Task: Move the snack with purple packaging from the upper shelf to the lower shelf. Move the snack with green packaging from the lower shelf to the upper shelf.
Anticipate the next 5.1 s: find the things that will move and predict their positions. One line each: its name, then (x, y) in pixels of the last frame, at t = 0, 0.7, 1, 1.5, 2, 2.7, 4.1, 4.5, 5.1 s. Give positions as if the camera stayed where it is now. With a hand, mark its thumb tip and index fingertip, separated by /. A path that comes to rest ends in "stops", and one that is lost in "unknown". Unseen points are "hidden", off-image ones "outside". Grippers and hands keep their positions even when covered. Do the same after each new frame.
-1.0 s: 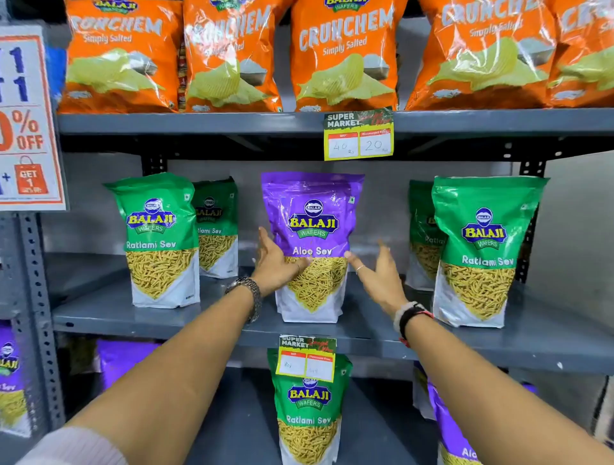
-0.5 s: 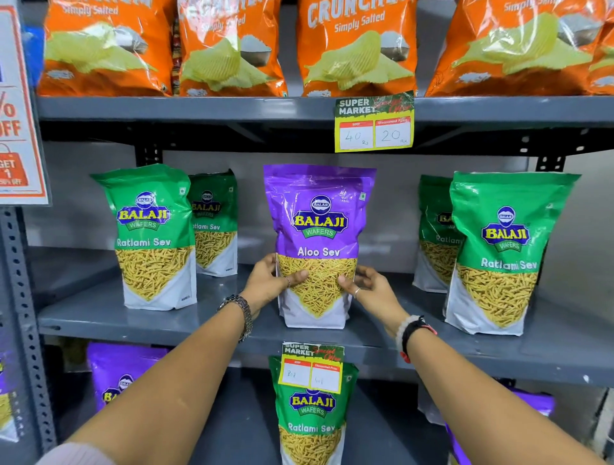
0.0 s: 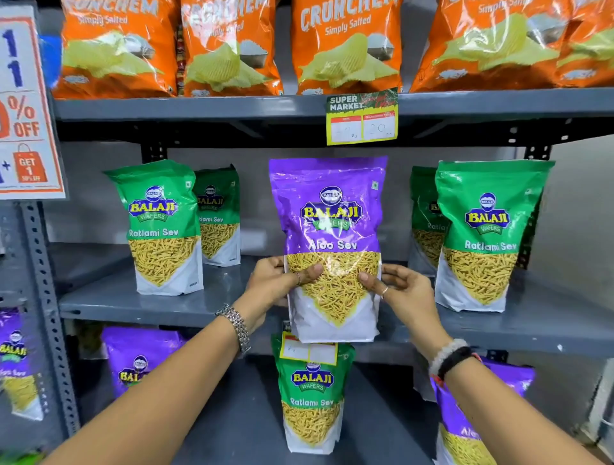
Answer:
purple Aloo Sev snack bag: (330, 249) (416, 423) (404, 422) (391, 409) stops
green Ratlami Sev snack bag: (313, 393) (313, 393) (313, 393) (313, 393) (313, 393) (306, 392) (288, 237) (309, 235) (321, 231)
left hand: (322, 270)/(311, 268) outside/(373, 425) (395, 462)/(373, 426) (381, 439)/(367, 405) (311, 449)/(305, 432) (302, 426)/(294, 404) (277, 286)/(263, 269) (301, 270)/(289, 252) (311, 283)/(300, 262)
right hand: (361, 275)/(366, 270) outside/(458, 463) outside/(439, 457) (408, 445)/(422, 435) outside/(367, 462) (317, 423)/(329, 407) (307, 278)/(317, 275) (323, 266)/(330, 262) (336, 274)/(343, 263)

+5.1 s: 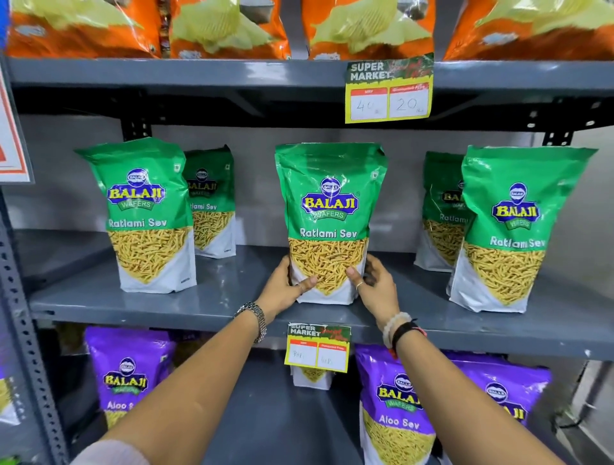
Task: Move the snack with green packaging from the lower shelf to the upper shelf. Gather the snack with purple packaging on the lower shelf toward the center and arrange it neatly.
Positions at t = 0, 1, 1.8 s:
purple Aloo Sev snack bag: (397, 414) (398, 410) (317, 397)
left hand: (318, 281)/(304, 257) (362, 414)/(354, 424) (286, 411)/(292, 407)
right hand: (346, 271)/(353, 258) (416, 422)/(419, 438) (346, 411)/(338, 420)

